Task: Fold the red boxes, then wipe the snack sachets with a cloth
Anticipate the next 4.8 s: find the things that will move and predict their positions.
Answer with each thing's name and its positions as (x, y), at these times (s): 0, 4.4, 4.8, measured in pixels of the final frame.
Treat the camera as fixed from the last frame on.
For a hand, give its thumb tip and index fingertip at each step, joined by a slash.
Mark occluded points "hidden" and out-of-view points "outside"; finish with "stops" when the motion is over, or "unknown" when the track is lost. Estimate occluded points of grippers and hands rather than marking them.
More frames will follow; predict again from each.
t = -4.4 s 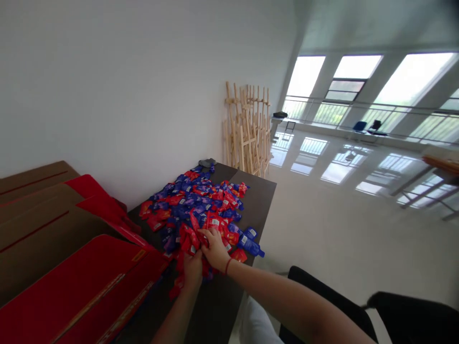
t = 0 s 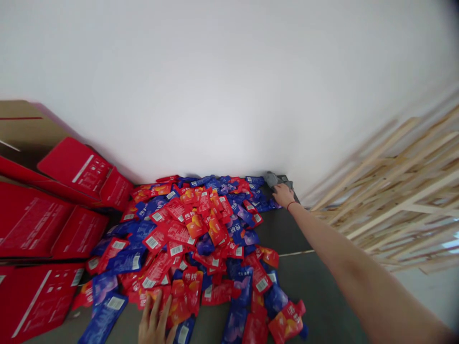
grey cloth: (277, 182) outside outside
right hand: (270, 194)/(272, 187) outside outside

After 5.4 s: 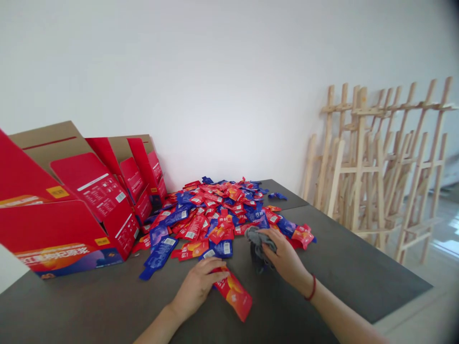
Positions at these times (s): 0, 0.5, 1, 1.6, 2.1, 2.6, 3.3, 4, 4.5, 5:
grey cloth: (260, 246) (252, 289) (259, 282) (272, 292) (272, 291) (270, 293) (260, 287) (278, 275) (269, 274) (269, 274)
red snack sachet: (233, 292) (236, 288) (226, 288) (235, 299) (238, 299) (235, 297) (237, 319) (237, 299) (225, 303) (198, 295)
left hand: (218, 278)/(231, 277) (223, 289)/(237, 284) (232, 300)/(236, 282) (233, 316)/(237, 296) (228, 313)/(230, 323) (234, 325)/(235, 329) (229, 326)/(229, 328) (216, 312)/(220, 310) (206, 300)/(224, 297) (180, 276)/(193, 263)
right hand: (261, 248)/(252, 239) (257, 323)/(242, 303) (236, 313)/(228, 290) (254, 323)/(242, 297) (257, 323)/(243, 300) (251, 327)/(239, 302) (237, 317)/(231, 294) (265, 285)/(256, 274) (257, 292)/(246, 276) (258, 292)/(246, 278)

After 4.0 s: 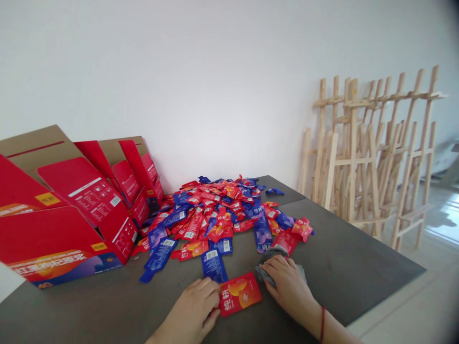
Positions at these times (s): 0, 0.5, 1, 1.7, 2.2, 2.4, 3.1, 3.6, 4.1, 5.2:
grey cloth: (278, 269) (269, 268) (270, 268) (269, 269) (260, 266) (251, 279) (262, 278) (264, 272) (268, 261) (258, 273)
red snack sachet: (239, 294) (227, 299) (184, 302) (123, 305) stops
blue snack sachet: (214, 267) (214, 267) (214, 267) (227, 252) (232, 284) (221, 288) (232, 281) (244, 272) (186, 289) (146, 307)
red snack sachet: (191, 250) (191, 250) (191, 250) (191, 250) (191, 250) (191, 250) (191, 250) (191, 250) (191, 250) (231, 294)
left hand: (218, 309)/(222, 307) (208, 298)/(226, 294) (181, 276)/(194, 262) (220, 269)/(236, 244) (222, 299)/(227, 280) (227, 304)/(231, 294) (220, 296)/(232, 284) (228, 290)/(241, 273) (174, 286)/(182, 284) (235, 308)/(233, 278)
right hand: (266, 279)/(257, 269) (258, 286)/(247, 271) (259, 286)/(247, 273) (258, 287)/(246, 274) (243, 279)/(235, 265) (225, 296)/(222, 276) (240, 297)/(232, 278) (257, 276)/(245, 262) (261, 275)/(247, 261) (239, 292)/(231, 267)

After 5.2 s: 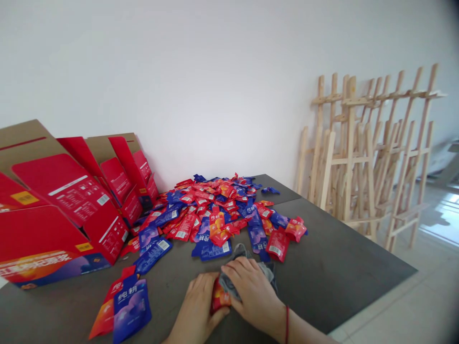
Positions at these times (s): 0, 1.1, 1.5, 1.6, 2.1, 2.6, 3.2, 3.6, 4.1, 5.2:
grey cloth: (248, 274) (255, 274) (262, 268) (264, 270) (258, 278) (257, 284) (257, 283) (270, 276) (259, 280) (265, 274)
red snack sachet: (221, 295) (214, 300) (219, 295) (222, 293) (216, 297) (210, 293) (208, 293) (222, 287) (216, 289) hidden
left hand: (224, 309)/(223, 279) (204, 305)/(207, 290) (207, 306)/(206, 293) (208, 306)/(207, 293) (208, 302)/(211, 287) (214, 296)/(216, 289) (212, 298)/(216, 287) (209, 295)/(217, 280) (208, 296)/(219, 280) unknown
right hand: (228, 294)/(221, 268) (224, 300)/(219, 286) (238, 283)/(235, 279) (244, 271)/(240, 269) (227, 288)/(226, 283) (220, 303)/(216, 294) (221, 293)/(219, 282) (248, 270)/(243, 266) (230, 283)/(227, 276) (239, 272)/(236, 270)

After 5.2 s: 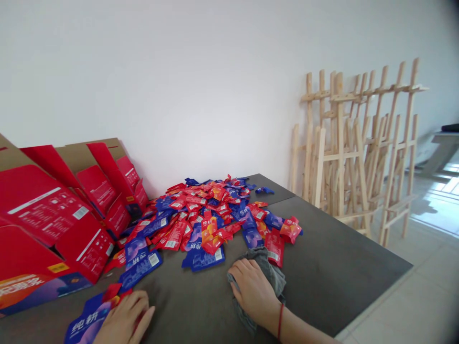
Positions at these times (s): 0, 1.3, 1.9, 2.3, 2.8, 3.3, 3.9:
grey cloth: (260, 281) (254, 294) (253, 293) (255, 298) (246, 299) (264, 284) (264, 289)
blue snack sachet: (141, 269) (207, 319) (213, 310) (216, 307) (206, 313) (221, 297) (197, 295)
right hand: (232, 282)/(229, 279) (214, 308)/(206, 297) (221, 287)/(221, 279) (239, 289)/(237, 281) (214, 299)/(209, 275) (238, 277)/(234, 271) (236, 286)/(228, 275)

